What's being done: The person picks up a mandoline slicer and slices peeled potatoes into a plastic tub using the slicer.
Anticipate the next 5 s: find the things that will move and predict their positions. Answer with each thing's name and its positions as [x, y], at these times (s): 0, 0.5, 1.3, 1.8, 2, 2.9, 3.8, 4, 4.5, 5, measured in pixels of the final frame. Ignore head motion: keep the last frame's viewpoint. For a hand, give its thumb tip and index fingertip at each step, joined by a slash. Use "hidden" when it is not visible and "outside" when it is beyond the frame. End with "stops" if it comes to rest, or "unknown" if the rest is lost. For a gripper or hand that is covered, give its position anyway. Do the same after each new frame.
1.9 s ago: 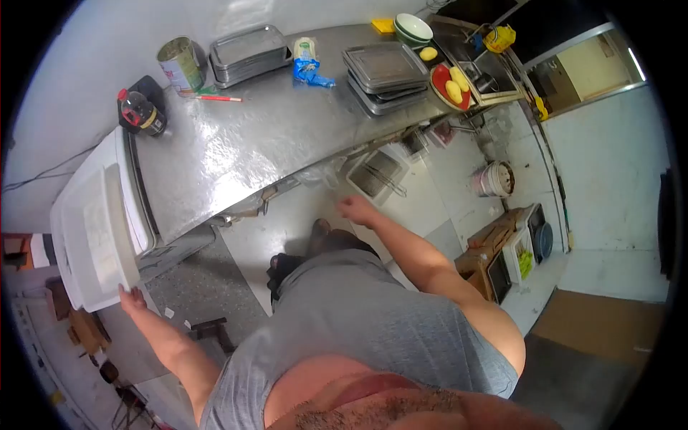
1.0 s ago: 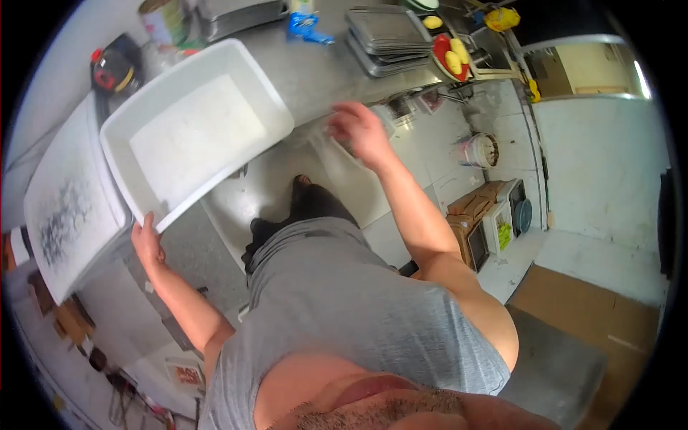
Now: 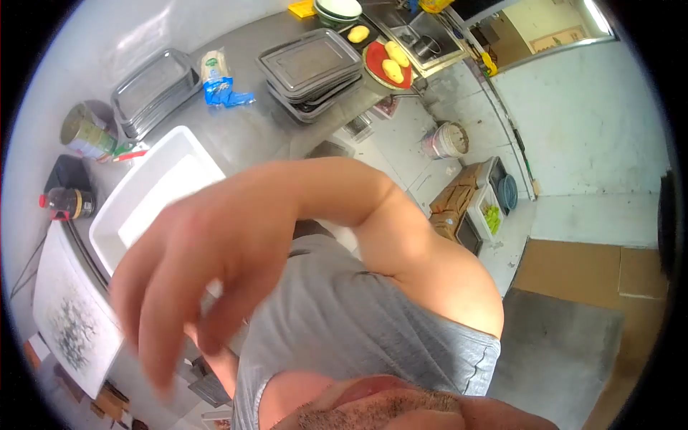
white plastic tub: [159, 191] [168, 207] [163, 211] stops
yellow mandoline slicer: [302, 9] [302, 9] [310, 1] [305, 3] [293, 8] outside [160, 176] [165, 190] [172, 181] [175, 181]
left hand: [169, 298]/[176, 287] [172, 288]/[180, 270] [256, 302]/[265, 303] [251, 280]/[259, 283] [254, 280]/[261, 284] [197, 297]/[189, 304] [170, 226]/[184, 227] [171, 224]/[182, 232] [184, 214]/[184, 220] [185, 211]/[188, 220]
right hand: [214, 359]/[172, 392] [268, 37]/[272, 34] [290, 21]/[296, 18] [285, 16]/[286, 17] [267, 23]/[267, 24] outside [152, 69]/[145, 90] [172, 140]/[176, 146] [206, 199]/[194, 178] [212, 200]/[198, 180]

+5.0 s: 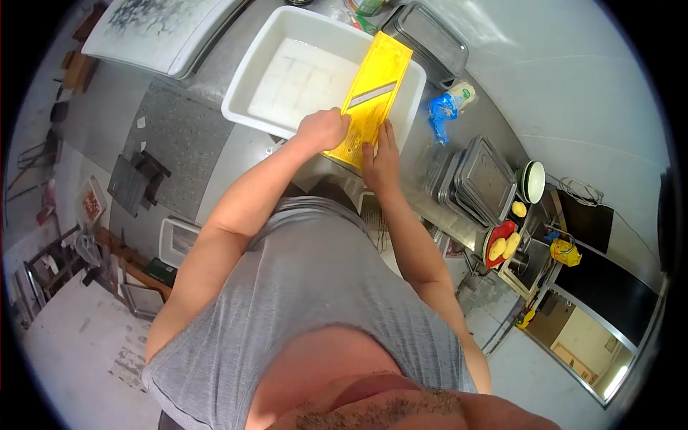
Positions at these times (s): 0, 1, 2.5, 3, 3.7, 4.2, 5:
yellow mandoline slicer: [372, 99] [392, 97] [403, 95] stops
long peeled potato: [520, 209] [520, 209] [520, 209] [520, 209] [527, 209] [510, 172] [411, 119]
left hand: [347, 117]/[333, 120] [344, 142]/[368, 117] [359, 142]/[384, 112] [354, 162]/[374, 119] [325, 155]/[304, 122] [456, 126]/[454, 116] [394, 82]/[410, 97]
right hand: [367, 144]/[382, 124] [391, 138]/[404, 125] [461, 238]/[466, 237] [526, 218]/[530, 228] [536, 214]/[531, 205] [528, 182]/[518, 161] [407, 125]/[431, 113]

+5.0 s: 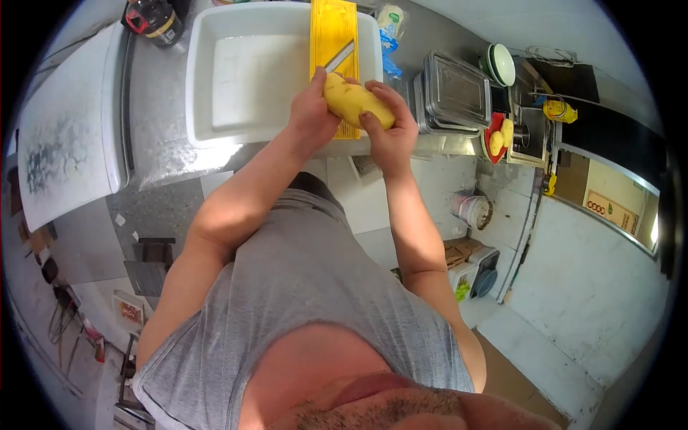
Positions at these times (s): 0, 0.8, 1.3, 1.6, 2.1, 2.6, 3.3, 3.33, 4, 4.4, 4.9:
long peeled potato: [358, 102] [369, 100] [348, 98] [337, 96] [332, 95] [347, 93] [334, 92] [333, 93] [328, 92] [326, 92] [324, 101]
left hand: [318, 72]/[344, 76] [330, 68]/[348, 72] [317, 107]/[310, 93] [319, 107]/[320, 101] [318, 107]/[322, 103] [317, 103]/[308, 75] [321, 95]/[322, 91] [321, 95]/[322, 92] [319, 95]/[325, 95] stops
right hand: [359, 116]/[376, 90] [367, 109]/[386, 94] [345, 106]/[362, 89] [336, 105]/[348, 87] [330, 105]/[343, 86] [348, 106]/[359, 82] [334, 102]/[344, 84] [334, 102]/[344, 84] [329, 101]/[339, 83] [328, 100]/[336, 83] [328, 110]/[335, 93]

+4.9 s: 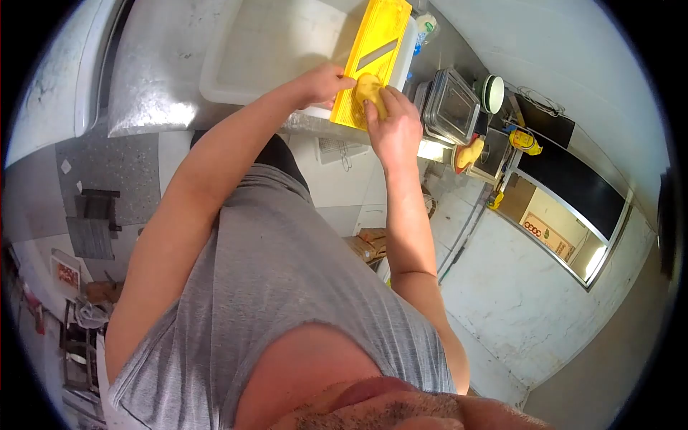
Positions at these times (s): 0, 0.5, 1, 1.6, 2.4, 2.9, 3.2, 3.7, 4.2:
long peeled potato: [370, 94] [390, 52] [392, 22] [386, 31] [393, 29] [383, 47] [381, 58] [367, 97] [385, 44]
right hand: [371, 103]/[383, 90] [389, 57]/[402, 50] [395, 23]/[404, 20] [388, 37]/[398, 30] [393, 28]/[402, 24] [390, 50]/[392, 46] [390, 60]/[392, 57] [374, 109]/[378, 99] [394, 41]/[395, 41]

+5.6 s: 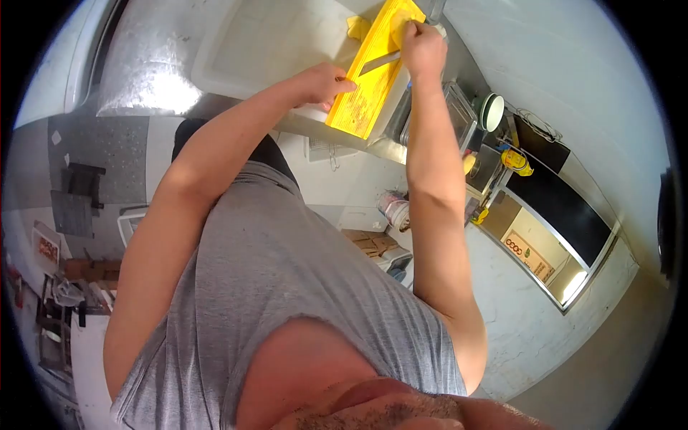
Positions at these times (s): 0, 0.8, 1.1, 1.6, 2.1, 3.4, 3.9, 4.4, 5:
long peeled potato: [402, 30] [398, 27] [371, 82] [367, 100] [361, 105] [388, 62] [390, 57] [362, 111] [374, 85]
right hand: [412, 26]/[411, 33] [406, 22]/[409, 32] [377, 86]/[385, 79] [367, 107]/[377, 101] [364, 116]/[369, 110] [396, 58]/[393, 64] [398, 51]/[398, 58] [369, 114]/[372, 116] [386, 82]/[382, 89]

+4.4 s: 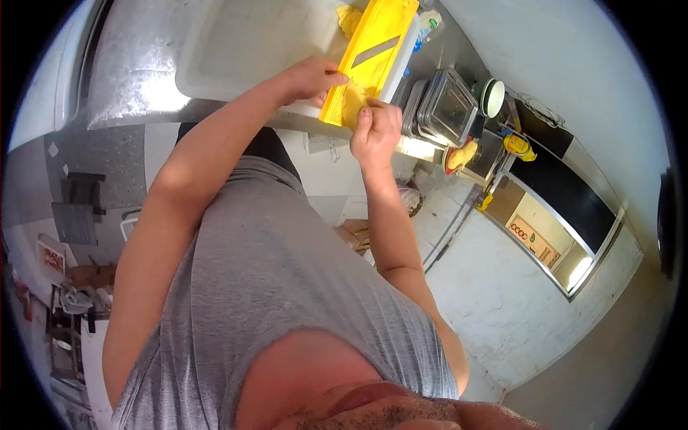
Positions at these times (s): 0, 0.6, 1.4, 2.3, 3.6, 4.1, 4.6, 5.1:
long peeled potato: [355, 104] [366, 77] [358, 91] [361, 90] [361, 111] [369, 106] [375, 102] [381, 102]
pile of potato slices: [348, 20] [348, 20] [348, 20] [348, 20] [348, 20] [367, 19] [355, 13] [310, 2]
left hand: [346, 78]/[341, 83] [347, 78]/[344, 85] [347, 80]/[341, 88] [348, 79]/[342, 83] [361, 89]/[350, 89] [362, 21]/[343, 5] [351, 19]/[338, 6] [297, 6]/outside
right hand: [362, 108]/[366, 109] [379, 73]/[375, 80] [370, 90]/[368, 95] [360, 98]/[369, 86] [376, 108]/[374, 102] [379, 110]/[378, 100] [378, 109]/[379, 101] [377, 107]/[384, 98]

